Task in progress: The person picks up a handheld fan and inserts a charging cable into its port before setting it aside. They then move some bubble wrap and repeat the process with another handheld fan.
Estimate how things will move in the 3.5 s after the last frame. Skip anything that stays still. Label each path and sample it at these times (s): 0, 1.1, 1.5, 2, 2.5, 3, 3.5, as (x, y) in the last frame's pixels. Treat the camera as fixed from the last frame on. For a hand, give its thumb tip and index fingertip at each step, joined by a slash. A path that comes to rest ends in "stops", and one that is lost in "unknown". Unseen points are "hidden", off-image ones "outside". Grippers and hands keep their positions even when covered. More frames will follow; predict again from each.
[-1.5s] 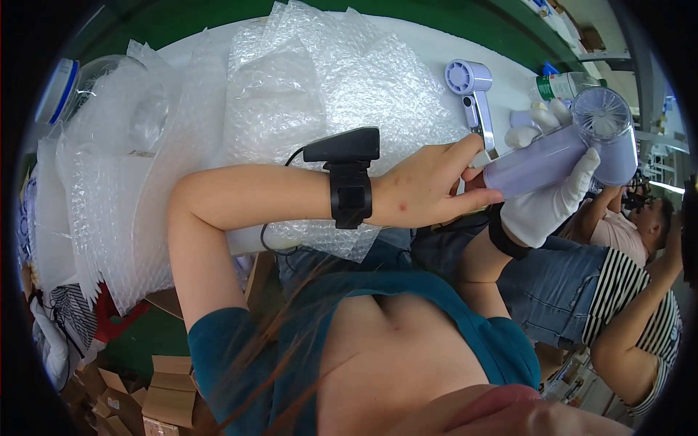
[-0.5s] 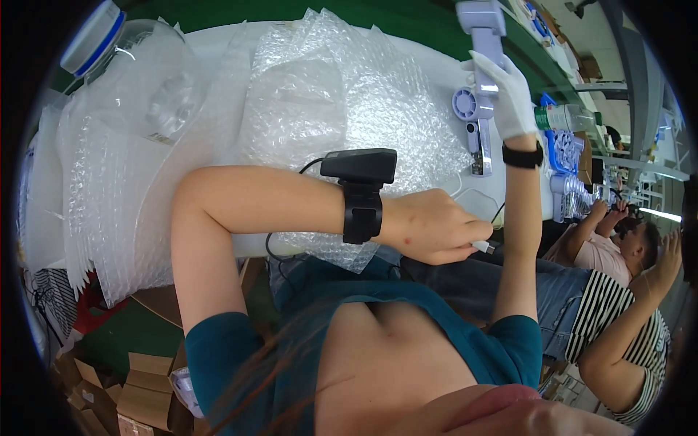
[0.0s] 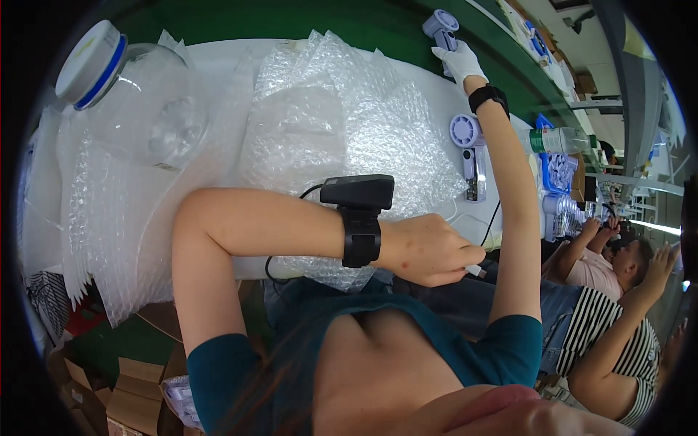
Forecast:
lavender handheld fan: (444, 35) (441, 61) stops
lavender handheld fan: hidden (516, 179) (527, 175) (508, 167) (483, 148) (442, 111) (413, 43)
white charging cable: (474, 269) (466, 265) (472, 257) (474, 250) (472, 261) (469, 263) (470, 266)
left hand: (455, 271)/(458, 260) (450, 270)/(455, 256) (455, 259)/(457, 248) (457, 255)/(457, 243) (453, 264)/(455, 250) (453, 263)/(451, 254) (452, 265)/(450, 255)
right hand: (432, 48)/(448, 46) (504, 187)/(516, 184) (525, 172)/(517, 169) (529, 166)/(493, 161) (499, 154)/(468, 141) (459, 113)/(426, 106) (415, 28)/(398, 29)

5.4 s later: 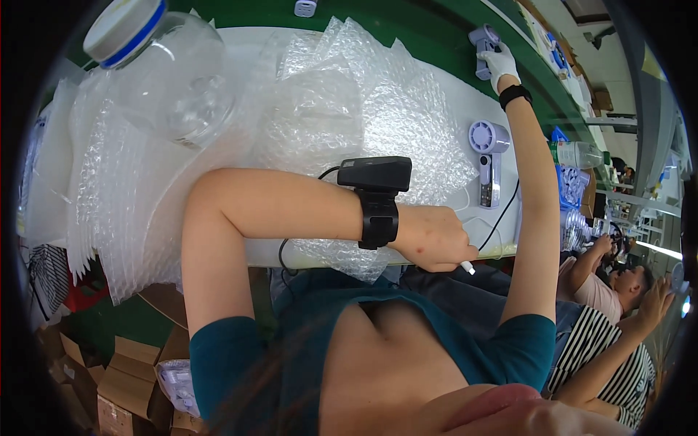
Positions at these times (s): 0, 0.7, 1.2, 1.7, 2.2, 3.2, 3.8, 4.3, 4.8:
lavender handheld fan: (485, 49) (468, 41) (460, 36) (448, 48) stops
lavender handheld fan: (489, 159) (489, 159) (489, 159) (489, 159) (489, 159) (489, 159) (535, 177) (494, 163) (486, 164)
white charging cable: (468, 267) (464, 266) (464, 268) (482, 259) (486, 190) hidden hidden (507, 198) (545, 217)
left hand: (450, 262)/(452, 252) (447, 260)/(449, 250) (447, 261)/(447, 251) (472, 261)/(466, 249) (502, 212)/(519, 184) (498, 219)/(503, 181) (497, 213)/(503, 168) (507, 206)/(501, 170) (484, 151)/(489, 157)
right hand: (477, 52)/(494, 42) (459, 50)/(474, 42) (464, 46)/(466, 40) (579, 94)/(558, 64) (493, 204)/(461, 189) (502, 180)/(502, 192) (537, 202)/(512, 181) (501, 201)/(494, 185) (541, 230)/(512, 206)

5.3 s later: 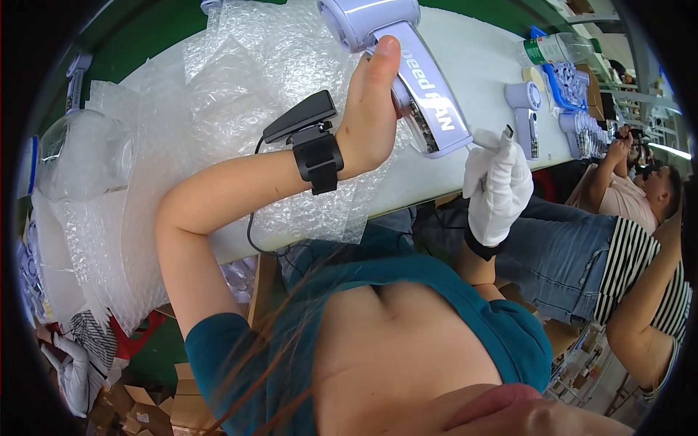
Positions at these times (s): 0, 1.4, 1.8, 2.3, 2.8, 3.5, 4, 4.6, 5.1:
lavender handheld fan: (406, 68) (403, 54) (403, 54) (401, 54) (407, 60) (399, 58) (428, 66) (429, 66) (440, 68)
white charging cable: (507, 134) (450, 130) (450, 126) (443, 128) (441, 135) (444, 136) (445, 144) (443, 143) (437, 150)
left hand: (381, 32)/(419, 64) (417, 38)/(417, 54) (413, 37)/(411, 49) (419, 45)/(408, 51) (434, 58)/(416, 55) (435, 64)/(412, 44) (459, 101)/(426, 62) (452, 92)/(428, 62) (450, 85)/(435, 55)
right hand: (509, 145)/(475, 127) (450, 136)/(447, 144) (444, 134)/(445, 142) (432, 135)/(428, 142) (420, 139)/(415, 147) (422, 131)/(415, 138) (423, 138)/(411, 154) (424, 136)/(410, 155) (404, 150)/(397, 167)

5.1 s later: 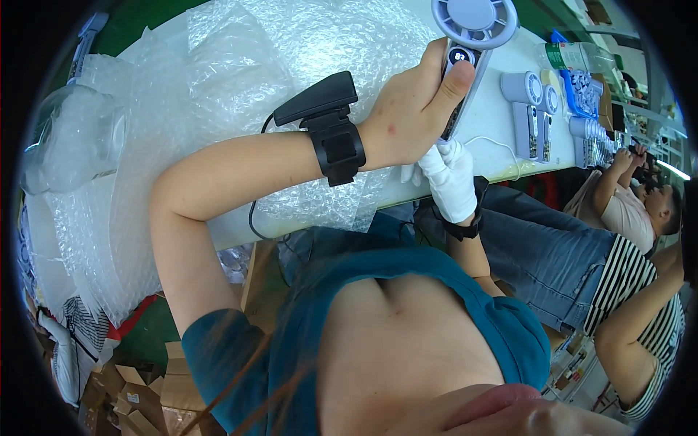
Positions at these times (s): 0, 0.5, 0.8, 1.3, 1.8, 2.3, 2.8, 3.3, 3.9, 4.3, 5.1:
lavender handheld fan: (465, 59) (469, 62) (479, 70) (465, 63) (481, 70) (487, 70) (483, 64) (473, 61) (471, 62) (481, 72) (510, 92)
white charging cable: (449, 143) (449, 146) (448, 149) (444, 148) (451, 151) (463, 145) (482, 156) (483, 157) (477, 161) (475, 172) (474, 182)
left hand: (477, 78)/(457, 44) (470, 78)/(464, 59) (479, 85)/(470, 82) (463, 76)/(463, 80) (490, 106)/(469, 72) (495, 119)/(456, 44) (504, 116)/(457, 43) (496, 105)/(453, 53) (499, 115)/(456, 52) (512, 130)/(472, 45) (508, 146)/(500, 66)
right hand: (415, 140)/(405, 157) (408, 148)/(401, 163) (407, 148)/(402, 168) (406, 148)/(401, 168) (410, 149)/(407, 151) (431, 132)/(424, 135) (447, 145)/(424, 171) (456, 142)/(420, 170) (442, 146)/(414, 173) (444, 149)/(417, 173) (439, 158)/(412, 175)

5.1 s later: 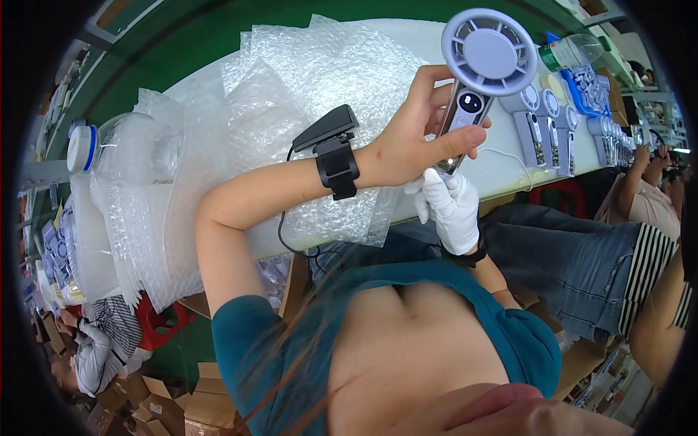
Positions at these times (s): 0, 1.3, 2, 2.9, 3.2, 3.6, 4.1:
lavender handheld fan: (472, 95) (446, 9) (458, 34) (505, 106) (474, 51) outside outside
white charging cable: (447, 178) (423, 135) (428, 143) (416, 188) (411, 206) stops
left hand: (479, 143)/(462, 75) outside/(480, 32) (456, 72)/outside (482, 106)/(487, 77) outside unknown
right hand: (429, 168)/(410, 187) (411, 148)/(406, 153) (415, 149)/(427, 133) (471, 112)/(452, 91) (472, 37)/(451, 39) outside outside

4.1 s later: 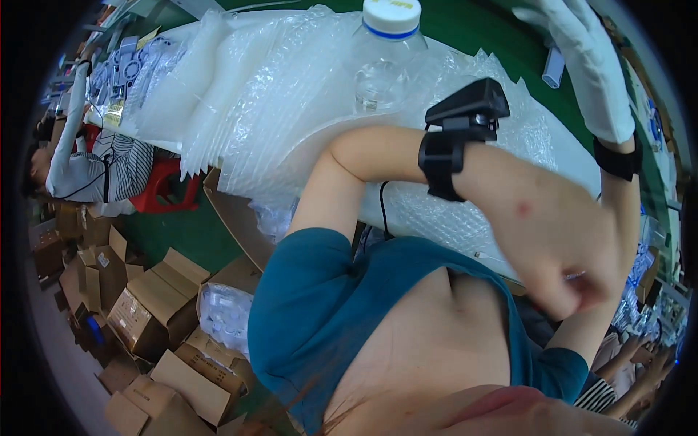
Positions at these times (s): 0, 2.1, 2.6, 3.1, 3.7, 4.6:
large clear plastic bottle with white cap: (387, 63) (609, 144) (608, 163) (613, 183) (602, 141) (590, 163)
pile of bubble wrap bags: (464, 142) (464, 142) (460, 170) (436, 132) (387, 119) (403, 122)
left hand: (580, 302)/(588, 285) (417, 163)/(419, 127) (480, 193)/(477, 140) (471, 187)/(483, 135) (341, 96)/(312, 57) (459, 140)/(439, 89)
right hand: (548, 5)/outside (647, 126)/(653, 139) (647, 158)/(654, 159) (547, 238)/(541, 225) (610, 135)/(631, 143) (573, 145)/(599, 141)

